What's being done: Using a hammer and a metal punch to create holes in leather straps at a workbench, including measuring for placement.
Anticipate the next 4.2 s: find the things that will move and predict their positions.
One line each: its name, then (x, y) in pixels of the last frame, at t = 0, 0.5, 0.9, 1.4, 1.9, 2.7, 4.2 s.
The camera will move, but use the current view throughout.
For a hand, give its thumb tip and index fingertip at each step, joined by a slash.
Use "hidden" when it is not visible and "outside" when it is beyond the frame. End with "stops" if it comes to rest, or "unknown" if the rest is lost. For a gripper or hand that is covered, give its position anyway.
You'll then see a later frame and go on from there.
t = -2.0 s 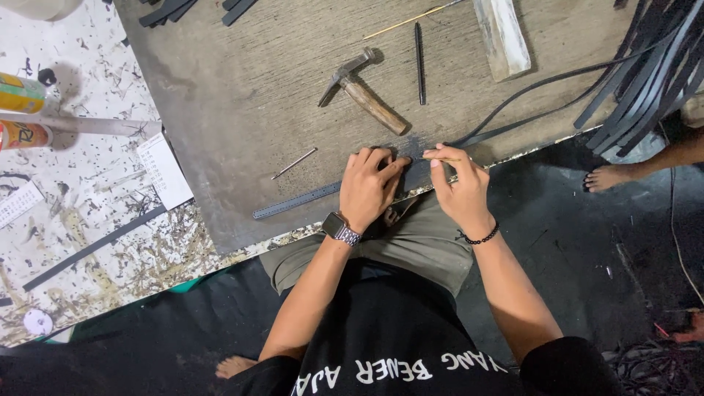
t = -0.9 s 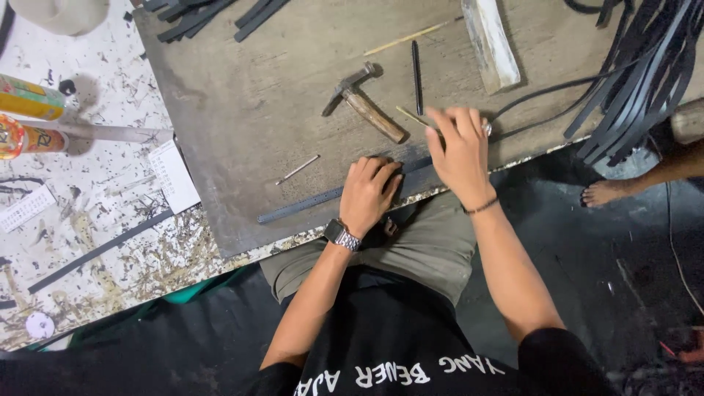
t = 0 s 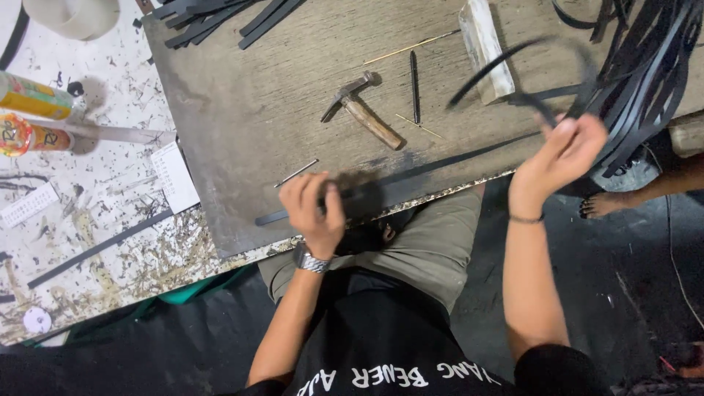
long black leather strap: (473, 154) (432, 165) (431, 167) (455, 187) (439, 172) (293, 105) (309, 95)
long black leather strap: (567, 93) (518, 75) (505, 76) stops
left hand: (325, 185)/(325, 176) (282, 216)/(288, 211) (315, 208)/(310, 204) (284, 253)/(292, 253) (362, 249)/(363, 233) (321, 253)/(314, 276) (316, 214)/(328, 219)
right hand: (572, 128)/(572, 120) (573, 56)/(558, 48) (438, 182)/(429, 188) (487, 169)/(475, 169) (377, 220)/(363, 211) (239, 46)/(238, 16) (300, 178)/(299, 161)

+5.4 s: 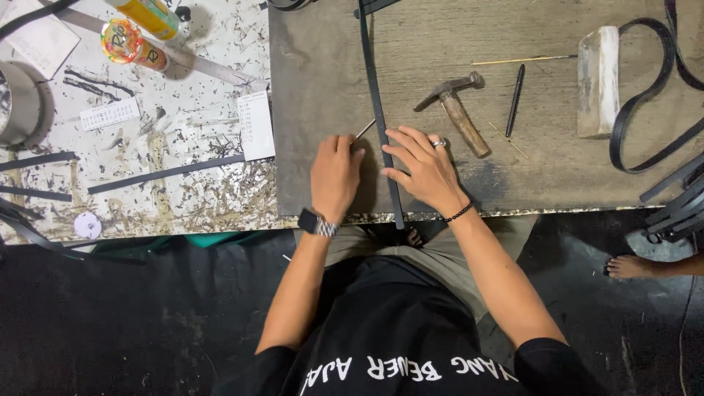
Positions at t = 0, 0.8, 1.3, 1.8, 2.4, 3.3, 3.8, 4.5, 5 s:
wooden-handled hammer: (456, 112) (456, 112) (456, 112) (456, 112) (456, 112) (429, 176) (461, 164) (449, 128) (449, 128)
thin metal punch: (360, 134) (358, 148) (368, 155) (370, 156) (380, 161) (388, 166) (391, 164) (380, 155) (368, 147)
left hand: (360, 150)/(351, 142) (360, 154)/(360, 148) (373, 157)/(372, 151) (374, 156)/(373, 153) (385, 166)/(387, 167) (378, 171)/(389, 168) (380, 170)/(389, 166) (377, 152)/(382, 154) (371, 145)/(376, 149)
right hand: (381, 172)/(384, 147) (379, 190)/(378, 146) (375, 192)/(380, 145) (376, 192)/(380, 144) (412, 145)/(425, 120) (429, 194)/(437, 185) (461, 183)/(460, 181) (384, 180)/(388, 159) (384, 188)/(387, 155)

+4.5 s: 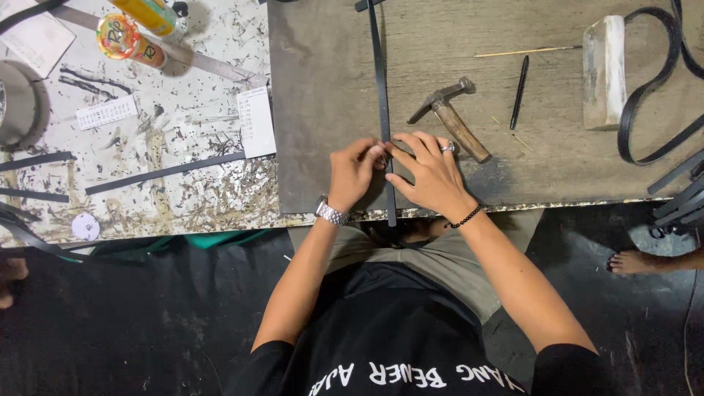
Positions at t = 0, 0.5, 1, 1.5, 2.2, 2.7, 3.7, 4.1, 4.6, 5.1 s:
wooden-handled hammer: (452, 121) (452, 121) (452, 121) (462, 112) (462, 122) (451, 109) (451, 109) (451, 109) (456, 110) (442, 146)
thin metal punch: (382, 148) (370, 140) (376, 141) (388, 148) (390, 150) (386, 150) (372, 141) (377, 144) (384, 150) (389, 150)
long black leather strap: (381, 77) (381, 80) (382, 82) (379, 75) (378, 74) (375, 75) (375, 90) stops
right hand: (387, 174)/(391, 153) (386, 182)/(389, 149) (387, 182)/(390, 149) (463, 125)/(472, 124) (456, 138)/(471, 132) (390, 160)/(385, 138) (384, 182)/(388, 149) (385, 181)/(391, 151) (453, 128)/(463, 125) (438, 170)/(453, 178)

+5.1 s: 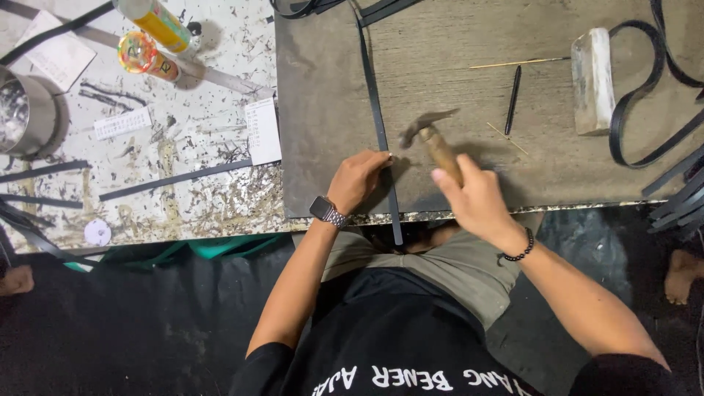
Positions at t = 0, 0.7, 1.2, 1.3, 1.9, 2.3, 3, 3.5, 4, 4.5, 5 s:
wooden-handled hammer: (439, 152) (435, 128) (435, 128) (435, 128) (435, 128) (438, 127) (461, 136) (440, 122) (440, 122) (440, 122) (437, 133)
thin metal punch: (389, 157) (369, 147) (370, 146) (369, 146) (371, 146) (385, 154) (389, 154) (388, 156) (370, 143) (375, 145) (385, 149)
long black leather strap: (375, 99) (377, 104) (378, 107) stops
left hand: (380, 164)/(390, 160) (369, 148)/(375, 152) (374, 146)/(378, 150) (375, 147)/(378, 151) (374, 148)/(379, 153) (375, 161)/(385, 155) (376, 162)/(388, 158) (380, 162)/(388, 159) (375, 145)/(378, 150) (377, 150)/(380, 153) (373, 158)/(384, 152)
right hand: (436, 174)/(451, 183) (385, 182)/(383, 151) (382, 191)/(385, 153) (381, 191)/(386, 153) (381, 190)/(386, 154) (437, 141)/(450, 133) (447, 151)/(458, 152) (387, 180)/(387, 150) (384, 186)/(386, 153) (387, 181)/(391, 149) (435, 148)/(450, 156)

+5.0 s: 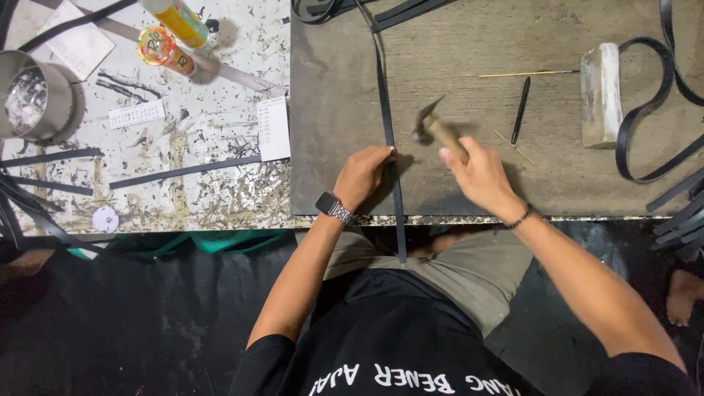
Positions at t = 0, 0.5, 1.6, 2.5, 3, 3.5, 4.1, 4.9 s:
wooden-handled hammer: (444, 136) (457, 134) (455, 108) (455, 108) (462, 134) (460, 125) (450, 118) (450, 118)
thin metal punch: (393, 151) (393, 148) (377, 143) (385, 148) (391, 148) (390, 149) (367, 132) (377, 140)
left hand: (380, 159)/(391, 154) (384, 160)/(393, 155) (381, 145)/(384, 149) (380, 154)/(388, 154) (381, 156)/(390, 153) (380, 157)/(390, 154) (365, 130)/(373, 136) (379, 145)/(382, 149)
right hand: (442, 151)/(457, 160) (449, 155)/(464, 154) (386, 188)/(389, 149) (412, 152)/(423, 123) (445, 145)/(453, 147) (453, 135)/(471, 136) (390, 172)/(390, 144) (389, 176)/(395, 149)

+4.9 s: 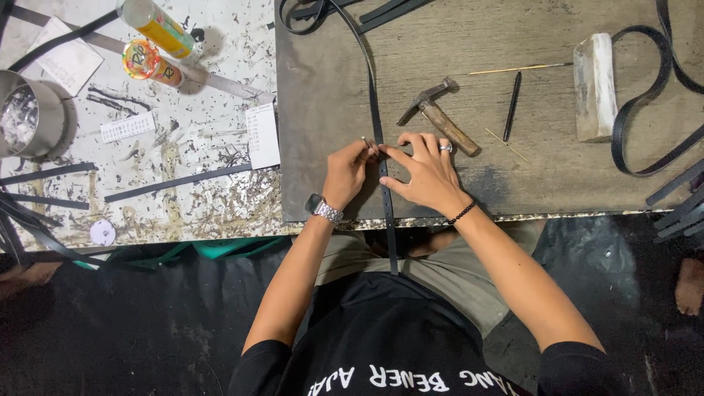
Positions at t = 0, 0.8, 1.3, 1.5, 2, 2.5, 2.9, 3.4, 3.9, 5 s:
wooden-handled hammer: (441, 119) (442, 162) (420, 115) (432, 123) (432, 123) (432, 123) (435, 118) (417, 148) (443, 109) (443, 109)
left hand: (371, 149)/(374, 153) (371, 156)/(377, 154) (371, 160)/(382, 152) (373, 149)/(377, 149) (367, 136)/(372, 140) (370, 140)/(373, 144) (370, 150)/(380, 146) (371, 151)/(379, 153) (375, 150)/(380, 146) (367, 135)/(370, 138)
right hand: (382, 179)/(387, 152) (418, 167)/(431, 162) (408, 146)/(415, 124) (381, 174)/(388, 155) (378, 178)/(381, 147) (376, 177)/(382, 147) (439, 130)/(458, 122) (419, 167)/(433, 158) (390, 154)/(392, 128) (379, 173)/(381, 141)

